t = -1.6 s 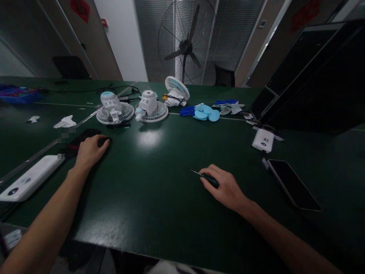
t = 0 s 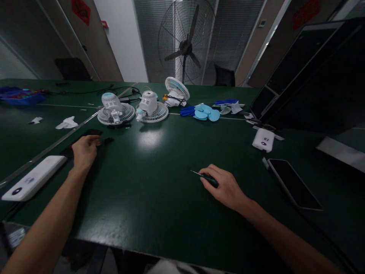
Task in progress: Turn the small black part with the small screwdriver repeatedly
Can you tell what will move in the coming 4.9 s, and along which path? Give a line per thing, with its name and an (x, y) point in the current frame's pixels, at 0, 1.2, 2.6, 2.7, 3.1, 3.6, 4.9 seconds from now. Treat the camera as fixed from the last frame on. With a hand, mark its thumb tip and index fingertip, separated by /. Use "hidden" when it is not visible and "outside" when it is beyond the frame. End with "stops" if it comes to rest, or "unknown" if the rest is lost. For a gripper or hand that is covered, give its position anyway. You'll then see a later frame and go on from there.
small black part: (108, 141) (108, 141) (109, 142) (109, 142) (166, 161) (186, 174) (186, 176)
left hand: (98, 141)/(100, 138) (110, 140)/(108, 139) (109, 142)/(106, 141) (109, 142)/(107, 141) (168, 161)/(166, 162) (187, 173)/(191, 173) (190, 179)/(191, 177)

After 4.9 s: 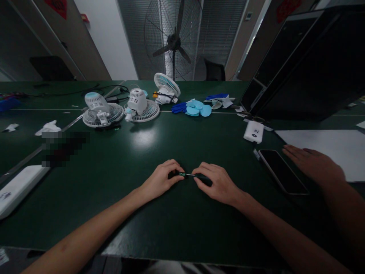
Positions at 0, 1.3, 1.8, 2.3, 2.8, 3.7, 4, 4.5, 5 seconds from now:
small dark-handled screwdriver: (200, 178) (197, 179) (197, 179) (195, 181) (200, 184) (196, 183) (194, 183) (194, 184) (194, 187)
left hand: (183, 178)/(185, 175) (185, 181)/(185, 178) (185, 181)/(185, 178) (185, 181)/(184, 178) (184, 182)/(185, 178) stops
right hand: (197, 180)/(192, 175) (193, 179)/(190, 180) (192, 179)/(191, 181) (190, 180)/(188, 182) (196, 183)/(194, 183) (192, 183)/(189, 183) (190, 182)/(188, 184) (190, 183)/(189, 185) (190, 187)/(187, 188)

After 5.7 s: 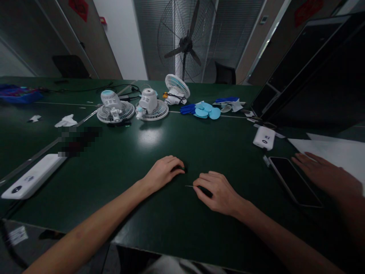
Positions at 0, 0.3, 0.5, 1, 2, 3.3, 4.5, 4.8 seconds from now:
small dark-handled screwdriver: (201, 189) (202, 189) (202, 189) (201, 188) (201, 188) (213, 175) (225, 160) (225, 159)
small black part: (182, 168) (176, 159) (160, 152) (103, 140) (108, 141) (183, 175) (129, 145) (119, 140)
left hand: (183, 173)/(183, 169) (175, 164)/(174, 162) (160, 153)/(159, 151) (105, 140)/(101, 138) (111, 141)/(106, 139) (186, 181)/(188, 176) (151, 158)/(157, 147) (117, 142)/(120, 139)
right hand: (197, 189)/(195, 190) (197, 189)/(194, 190) (197, 189)/(195, 190) (197, 188)/(195, 189) (197, 188)/(195, 189) (208, 174)/(205, 173) (221, 158)/(218, 159) (220, 158)/(217, 159)

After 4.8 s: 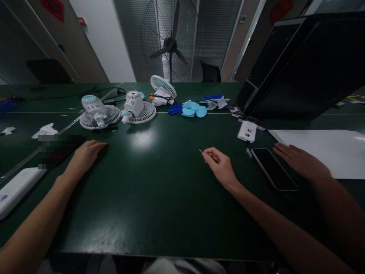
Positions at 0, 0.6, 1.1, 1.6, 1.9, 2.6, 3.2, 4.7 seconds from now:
small black part: (105, 146) (91, 149) (88, 151) (88, 151) (89, 151) (95, 151) (91, 150) (92, 150)
left hand: (103, 149)/(107, 145) (93, 150)/(93, 145) (86, 151)/(86, 148) (87, 152)/(86, 148) (88, 151)/(87, 148) (96, 150)/(95, 147) (86, 147)/(84, 142) (91, 150)/(88, 146)

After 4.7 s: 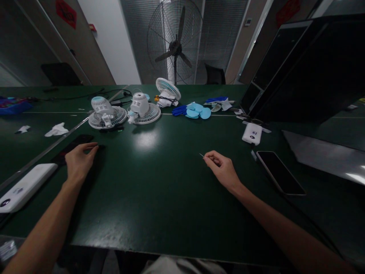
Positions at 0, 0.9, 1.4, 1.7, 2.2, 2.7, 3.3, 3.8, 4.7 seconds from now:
small dark-handled screwdriver: (210, 160) (210, 160) (207, 166) (203, 174) (202, 177) (202, 176) (197, 178) (197, 177) (205, 164)
small black part: (100, 148) (100, 148) (162, 163) (185, 173) (182, 174) (182, 175) (183, 176) (183, 174) (186, 175)
left hand: (99, 148)/(96, 145) (101, 148)/(97, 146) (164, 165)/(167, 162) (188, 179)/(190, 173) (186, 179)/(187, 175) (186, 179)/(187, 176) (189, 181)/(188, 176) (189, 180)/(186, 178) (186, 184)/(190, 180)
right hand: (206, 159)/(204, 160) (206, 159)/(204, 161) (201, 165)/(199, 166) (199, 174)/(195, 174) (198, 177)/(195, 177) (198, 177)/(195, 177) (192, 178)/(192, 177) (192, 177)/(191, 179) (200, 161)/(199, 166)

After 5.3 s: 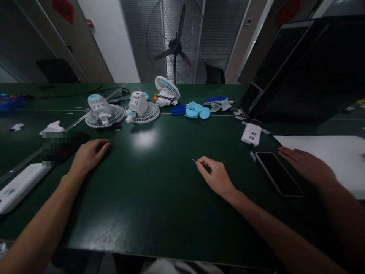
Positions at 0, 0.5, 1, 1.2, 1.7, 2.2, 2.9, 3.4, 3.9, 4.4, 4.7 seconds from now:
small dark-handled screwdriver: (203, 165) (203, 167) (203, 167) (203, 167) (203, 167) (203, 168) (203, 168) (199, 175) (201, 179) stops
small black part: (106, 145) (106, 146) (106, 146) (106, 146) (106, 146) (106, 146) (106, 145) (167, 168) (180, 175) stops
left hand: (109, 147)/(107, 143) (96, 148)/(100, 143) (94, 148)/(93, 147) (96, 149)/(93, 147) (106, 147)/(103, 144) (105, 147)/(102, 144) (107, 145)/(104, 144) (169, 171)/(171, 168) (182, 180)/(184, 174) stops
right hand: (198, 164)/(197, 168) (198, 165)/(197, 169) (198, 165)/(197, 169) (197, 165)/(197, 169) (198, 166)/(196, 170) (197, 166)/(196, 170) (196, 166)/(196, 169) (193, 175)/(191, 176) (197, 179)/(196, 179) stops

